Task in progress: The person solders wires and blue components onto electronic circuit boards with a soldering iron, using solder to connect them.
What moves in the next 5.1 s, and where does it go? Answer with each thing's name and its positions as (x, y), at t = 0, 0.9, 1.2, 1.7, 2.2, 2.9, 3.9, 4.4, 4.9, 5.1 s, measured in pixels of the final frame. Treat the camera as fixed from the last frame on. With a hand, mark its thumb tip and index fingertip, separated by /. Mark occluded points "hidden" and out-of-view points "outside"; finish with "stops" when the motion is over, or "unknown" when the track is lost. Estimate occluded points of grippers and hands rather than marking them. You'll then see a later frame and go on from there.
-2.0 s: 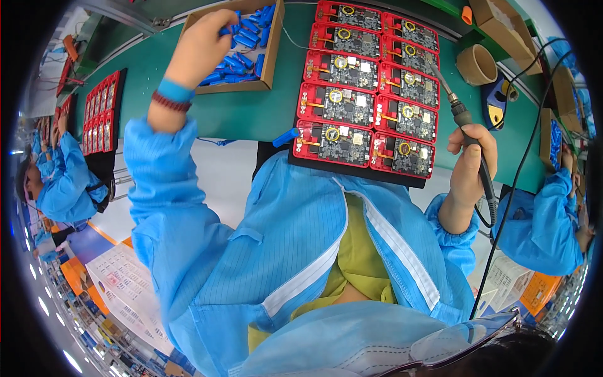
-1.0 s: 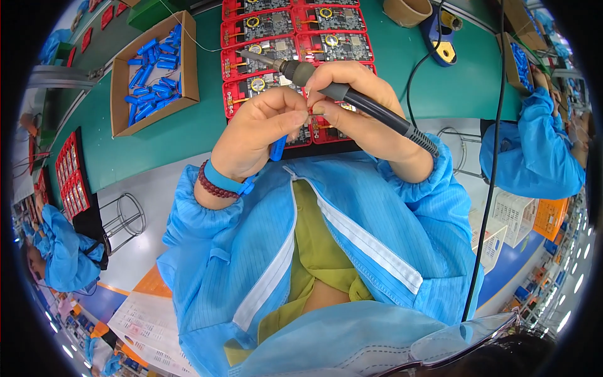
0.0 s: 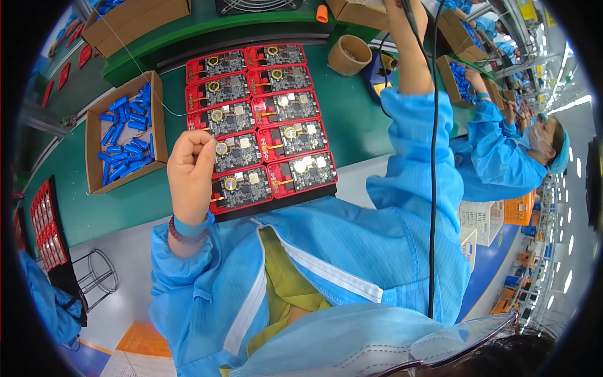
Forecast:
soldering iron: (406, 8) (270, 138) (270, 134) (265, 133) (262, 134) (263, 133) (263, 130) (309, 109) (321, 109) (326, 107)
left hand: (212, 143)/(212, 142) (204, 153)/(203, 154) (206, 150)/(202, 151) (206, 148)/(202, 149) (206, 149)/(203, 150) (205, 145)/(202, 147) (206, 145)/(201, 147) (189, 145)/(188, 145) (135, 130)/(144, 117) (129, 121)/(127, 107)
right hand: outside (262, 144)/(259, 143) (258, 138)/(255, 138) (254, 134)/(251, 136) (253, 137)/(248, 137) (254, 133)/(250, 134) (259, 131)/(253, 130) (331, 111)/(309, 103) (340, 111)/(319, 102) (345, 108)/(323, 99)

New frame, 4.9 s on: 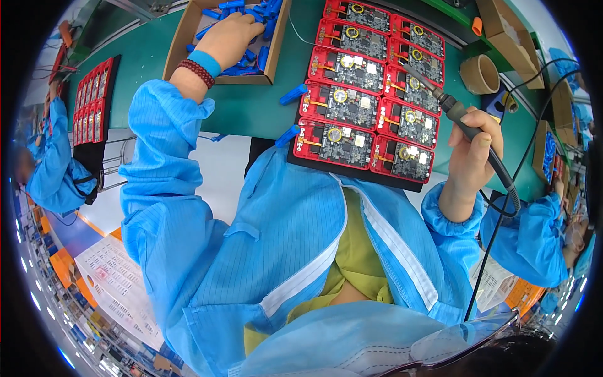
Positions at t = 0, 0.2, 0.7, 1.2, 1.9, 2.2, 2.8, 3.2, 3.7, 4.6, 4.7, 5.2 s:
soldering iron: (466, 124) (471, 125) (400, 97) (410, 111) (481, 113) (547, 62) (449, 89) (409, 73) stops
blue cylindrical battery with wires: hidden (240, 20) (349, 104) (352, 126) hidden hidden hidden hidden hidden hidden hidden hidden
left hand: (244, 35)/(260, 26) (246, 22)/(250, 7) (363, 93)/(370, 87) (377, 108)/(377, 105) (343, 49)/(343, 52) (311, 54)/(308, 60) (330, 60)/(326, 61) (328, 51)/(323, 53) stops
right hand: (484, 139)/(465, 115) (488, 138)/(470, 115) (378, 111)/(389, 81) (395, 112)/(400, 94) (466, 108)/(474, 94) (543, 46)/(549, 41) (450, 84)/(439, 78) (395, 65)/(388, 65) (392, 65)/(385, 65) (394, 65)/(387, 65) (392, 65)/(387, 64) (398, 63)/(390, 62)

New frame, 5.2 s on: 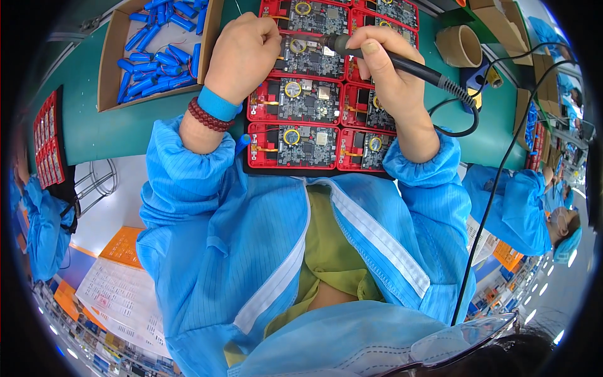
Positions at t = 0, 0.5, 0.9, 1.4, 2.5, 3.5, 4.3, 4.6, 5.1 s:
soldering iron: (374, 52) (373, 52) (373, 53) (418, 54) (466, 86) (394, 77) (395, 92) (405, 98) (548, 49)
left hand: (274, 35)/(270, 35) (273, 39)/(271, 40) (275, 39)/(272, 40) (272, 36)/(269, 40) (174, 14)/(176, 10) (337, 48)/(341, 49) (365, 87)/(367, 82) (368, 89)/(372, 87) outside
right hand: (361, 45)/(350, 43) (358, 45)/(346, 42) (352, 46)/(343, 43) (425, 60)/(405, 38) (493, 114)/(467, 77) (362, 85)/(383, 61) (381, 94)/(393, 80) (390, 108)/(397, 85) unknown

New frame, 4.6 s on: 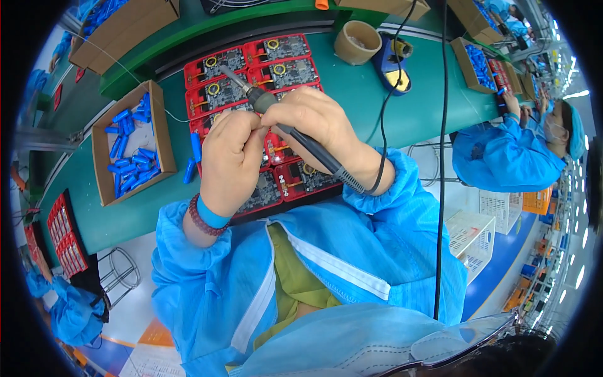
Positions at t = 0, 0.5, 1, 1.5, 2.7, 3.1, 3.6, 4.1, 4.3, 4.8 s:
soldering iron: (284, 123) outside outside (256, 65) (253, 65) (251, 66) (250, 65) (249, 66) (269, 58) (377, 61)
left hand: (261, 131)/(260, 128) (184, 88)/(182, 92) (198, 83)/(195, 86) (201, 89)/(199, 94) stops
right hand: (281, 136)/(267, 118) outside (349, 2)/outside (236, 63)/(237, 72) (238, 62)/(237, 70) (235, 65)/(234, 73) (237, 64)/(234, 71) (236, 66)/(234, 74) (257, 52)/(250, 57) (375, 74)/(373, 61)

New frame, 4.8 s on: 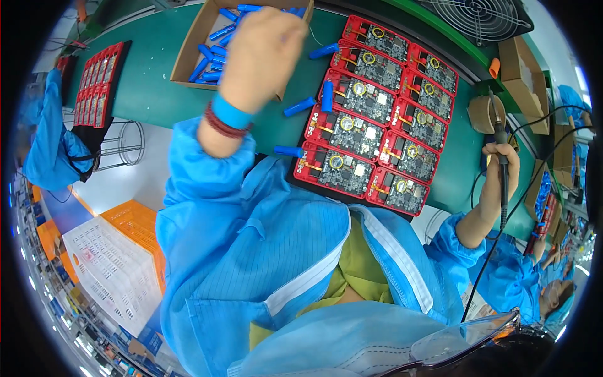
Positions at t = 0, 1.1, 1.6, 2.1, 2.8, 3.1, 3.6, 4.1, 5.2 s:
soldering iron: (501, 146) (491, 145) (493, 151) (442, 150) (447, 150) (446, 152) (454, 165) (550, 152) (433, 50)
blue cylindrical battery with wires: hidden hidden (178, 107) (377, 150) (401, 172) (403, 177) hidden hidden (327, 38)
left hand: (297, 34)/(300, 29) (244, 59)/(253, 56) (228, 40)/(235, 32) (395, 136)/(389, 136) (411, 139)/(408, 143) (416, 144)/(412, 148) (423, 150)/(420, 151) (394, 77)/(393, 81) (356, 24)/(351, 26)
right hand: (493, 153)/(499, 144) (482, 154)/(488, 141) (484, 160)/(490, 146) (412, 158)/(435, 137) (431, 148)/(442, 136) (430, 153)/(442, 138) (434, 161)/(448, 162) (546, 128)/(558, 125) (416, 32)/(406, 36)

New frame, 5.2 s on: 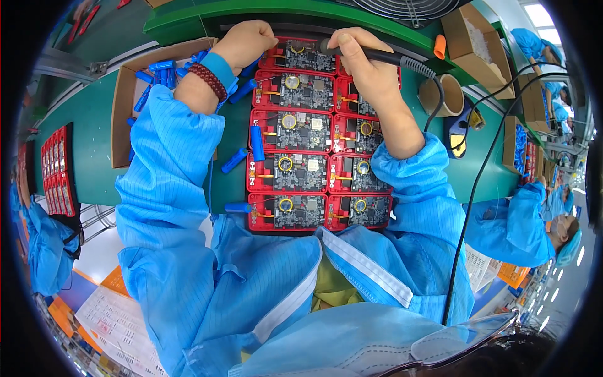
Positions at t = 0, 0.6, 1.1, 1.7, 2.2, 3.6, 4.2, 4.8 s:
soldering iron: (363, 52) (359, 49) (361, 49) (356, 50) (357, 50) (459, 175) (376, 174) (391, 166)
blue cylindrical battery with wires: (250, 66) (249, 65) (248, 67) hidden hidden (248, 52) stops
blue cylindrical battery with wires: hidden hidden hidden hidden hidden hidden (311, 171) (350, 184)
left hand: (276, 41)/(272, 44) (280, 40)/(277, 44) (278, 39)/(276, 42) (274, 37)/(268, 42) (274, 38)/(267, 41) (177, 74)/(188, 59) (302, 184)/(309, 163) (342, 167)/(343, 163)
right hand: (338, 38)/(330, 44) (337, 37)/(328, 43) (343, 38)/(334, 44) (337, 38)/(329, 44) (336, 39)/(328, 42) (477, 201)/(458, 164) (344, 193)/(354, 169) (362, 176)/(381, 157)

